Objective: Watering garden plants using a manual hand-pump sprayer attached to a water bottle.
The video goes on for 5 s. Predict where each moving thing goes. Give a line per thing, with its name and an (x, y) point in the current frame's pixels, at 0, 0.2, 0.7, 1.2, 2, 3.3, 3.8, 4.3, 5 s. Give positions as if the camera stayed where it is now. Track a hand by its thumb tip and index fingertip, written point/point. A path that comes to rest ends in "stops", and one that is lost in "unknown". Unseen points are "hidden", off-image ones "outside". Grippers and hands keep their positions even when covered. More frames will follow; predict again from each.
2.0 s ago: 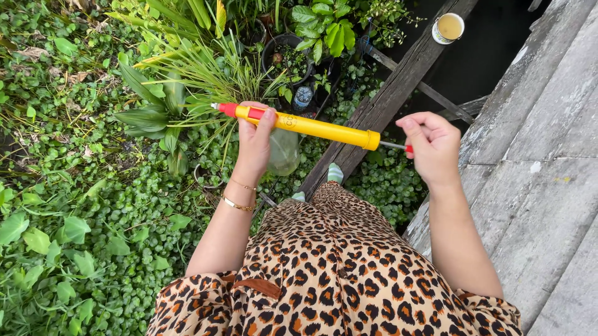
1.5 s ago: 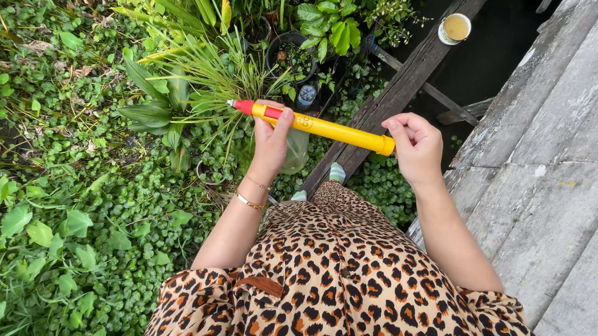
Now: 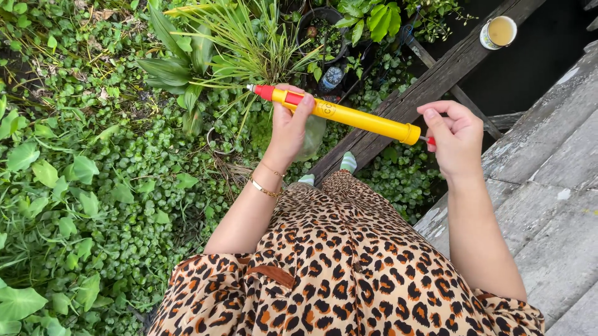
yellow hand-pump sprayer with attached bottle: (334, 112) (317, 108) (326, 113) (356, 91) (517, 4) outside outside outside outside
left hand: (309, 99)/(300, 91) (289, 92)/(282, 88) (301, 97)/(293, 94) (330, 72)/(324, 69) outside outside outside outside outside
right hand: (428, 109)/(422, 111) (447, 104)/(442, 106) (420, 109)/(411, 113) (480, 94)/(470, 100) outside outside outside outside outside

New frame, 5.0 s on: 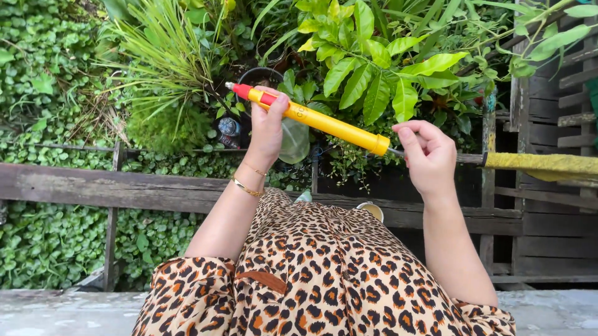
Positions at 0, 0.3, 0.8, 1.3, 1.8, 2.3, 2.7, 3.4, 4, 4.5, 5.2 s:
yellow hand-pump sprayer with attached bottle: (306, 115) (242, 155) (205, 190) (188, 201) (200, 210) (205, 216) (202, 214) (204, 211) (204, 210) (206, 212) (230, 214)
left hand: (283, 99)/(278, 96) (221, 134)/(217, 130) (203, 165)/(203, 157) (184, 175)/(189, 169) (195, 185)/(200, 180) (200, 191)/(206, 186) (197, 188)/(203, 183) (199, 186)/(205, 181) (199, 185)/(205, 180) (204, 187)/(209, 183) (233, 189)/(236, 184)
right hand: (400, 130)/(393, 131) (306, 184)/(300, 177) (214, 226)/(215, 220) (187, 229)/(191, 226) (197, 234)/(199, 233) (201, 240)/(203, 236) (197, 238)/(201, 234) (199, 236)/(200, 229) (200, 234)/(201, 230) (201, 238)/(200, 230) (222, 244)/(221, 236)

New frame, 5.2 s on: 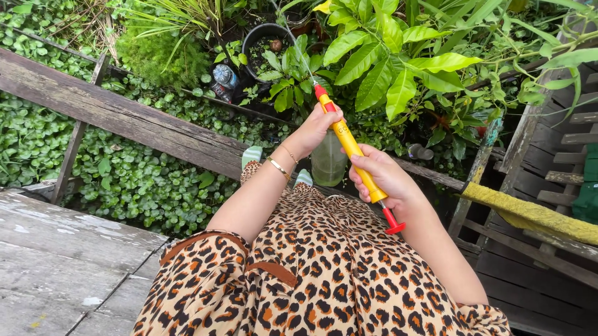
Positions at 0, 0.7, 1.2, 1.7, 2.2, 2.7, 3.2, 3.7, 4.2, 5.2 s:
yellow hand-pump sprayer with attached bottle: (344, 134) (343, 137) (341, 136) (337, 134) (330, 135) (329, 135) (330, 132) (331, 134) (330, 134) (332, 145)
left hand: (340, 113)/(338, 110) (342, 115)/(339, 113) (340, 116)/(338, 113) (334, 112)/(334, 110) (327, 112)/(326, 110) (326, 113)/(326, 110) (328, 109)/(328, 107) (330, 111)/(330, 110) (329, 112)/(330, 111) (332, 123)/(331, 122)
right hand: (352, 155)/(341, 152) (350, 158)/(340, 153) (348, 157)/(338, 153) (342, 156)/(333, 150) (335, 156)/(326, 150) (334, 156)/(326, 151) (335, 152)/(327, 147) (335, 153)/(327, 147) (333, 153)/(326, 149) (336, 164)/(327, 159)

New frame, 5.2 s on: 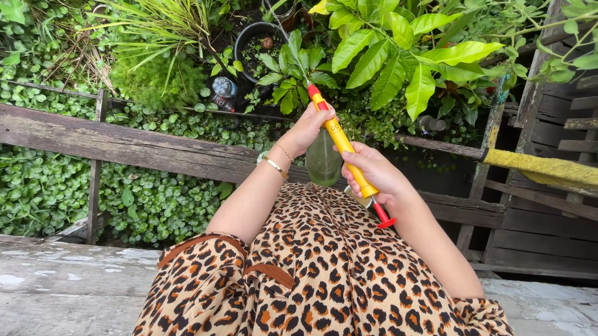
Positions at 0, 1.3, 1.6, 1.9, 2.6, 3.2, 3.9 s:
left hand: (333, 110)/(331, 109) (329, 112)/(329, 110) (328, 112)/(328, 110) (332, 113)/(331, 109) (337, 110)/(334, 108) (320, 115)/(320, 112) (315, 109)/(314, 106)

